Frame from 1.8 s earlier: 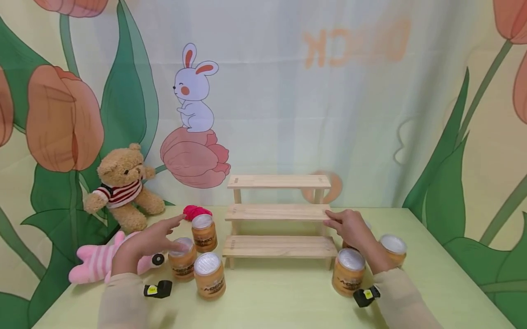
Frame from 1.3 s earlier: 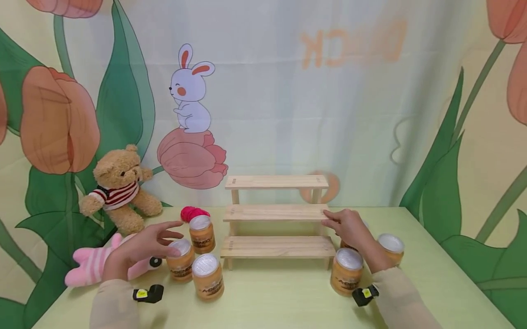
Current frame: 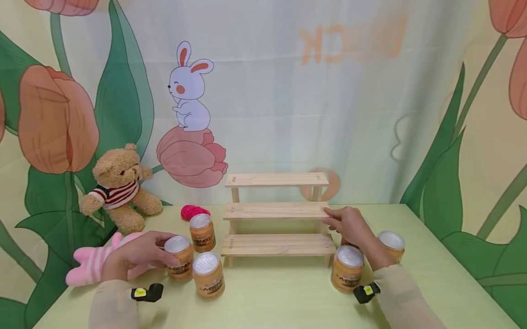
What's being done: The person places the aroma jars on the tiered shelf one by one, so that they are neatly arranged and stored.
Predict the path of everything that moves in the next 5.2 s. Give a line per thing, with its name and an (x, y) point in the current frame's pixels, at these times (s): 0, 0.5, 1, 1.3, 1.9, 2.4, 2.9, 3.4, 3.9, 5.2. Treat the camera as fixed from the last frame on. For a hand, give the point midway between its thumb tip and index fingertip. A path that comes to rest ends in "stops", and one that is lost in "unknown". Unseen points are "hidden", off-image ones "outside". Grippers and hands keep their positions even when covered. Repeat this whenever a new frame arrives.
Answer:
orange aroma jar with silver top: (179, 256) (176, 236) (200, 209) (224, 190) (244, 176) (249, 164) stops
left hand: (190, 241) (184, 220) (205, 197) (227, 179) (247, 164) (252, 155) (256, 155) (256, 155) (250, 154) (211, 194)

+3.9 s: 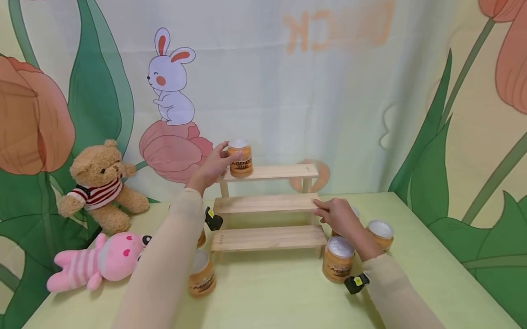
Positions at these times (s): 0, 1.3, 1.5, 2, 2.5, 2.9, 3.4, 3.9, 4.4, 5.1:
orange aroma jar with silver top: (201, 238) (201, 238) (201, 238) (201, 238) (192, 229) (193, 229) (192, 230) (193, 230) (190, 224) (198, 205)
left hand: (238, 147) (199, 190) (198, 197) (196, 206) (198, 213) (197, 214) (196, 214) (195, 214) (192, 209) (198, 192)

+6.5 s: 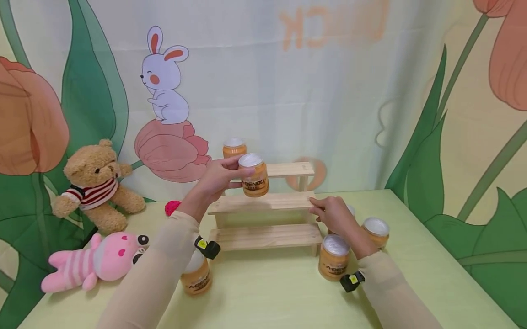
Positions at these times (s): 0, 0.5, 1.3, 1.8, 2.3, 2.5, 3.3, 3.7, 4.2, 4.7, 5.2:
orange aroma jar with silver top: (254, 175) (268, 166) (273, 161) (274, 158) stops
left hand: (254, 163) (269, 155) (274, 150) (275, 147) (275, 146) (276, 145) (265, 144) (259, 151) (229, 186) (212, 227) (209, 245)

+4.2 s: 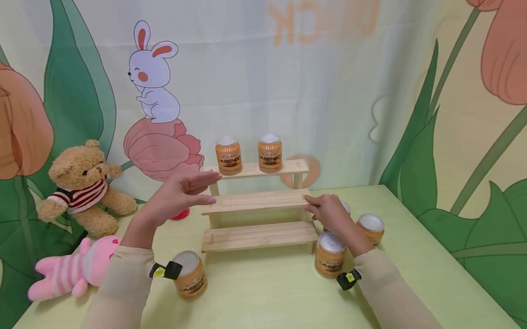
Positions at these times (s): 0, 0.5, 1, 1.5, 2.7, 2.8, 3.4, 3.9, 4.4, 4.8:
orange aroma jar with silver top: (189, 274) (189, 274) (189, 274) (191, 274) (186, 260) (187, 256) (198, 228) (205, 204) (218, 193) (225, 190)
left hand: (222, 186) (206, 228) (203, 247) (197, 257) (191, 243) (192, 240) (202, 214) (206, 192) (218, 181) (226, 178)

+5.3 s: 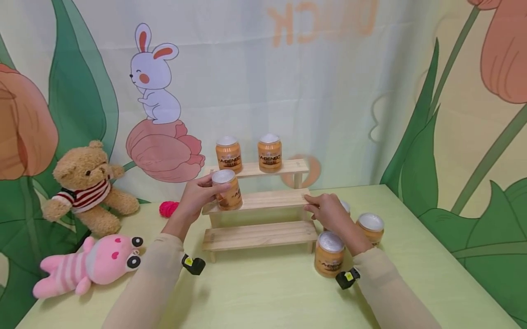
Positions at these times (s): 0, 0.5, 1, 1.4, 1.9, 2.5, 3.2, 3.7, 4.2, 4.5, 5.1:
left hand: (230, 177) (232, 176) (231, 176) (232, 175) (227, 175) (212, 179) (212, 193) (217, 198) stops

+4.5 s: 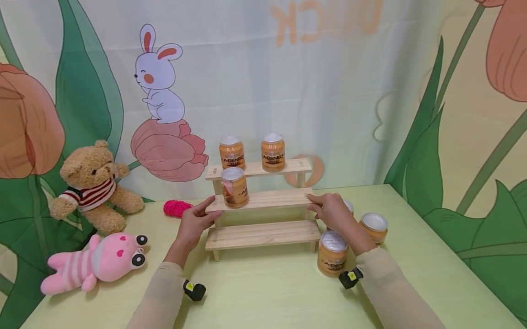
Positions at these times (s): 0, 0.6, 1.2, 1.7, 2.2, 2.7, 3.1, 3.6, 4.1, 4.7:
orange aroma jar with silver top: (373, 229) (373, 229) (373, 229) (373, 229) (373, 229) (373, 229) (371, 233) (370, 232) (375, 214) (347, 191)
right hand: (303, 198) (304, 198) (310, 193) (326, 187) (342, 200) (356, 217) (361, 221) (361, 220) (365, 205) (340, 184)

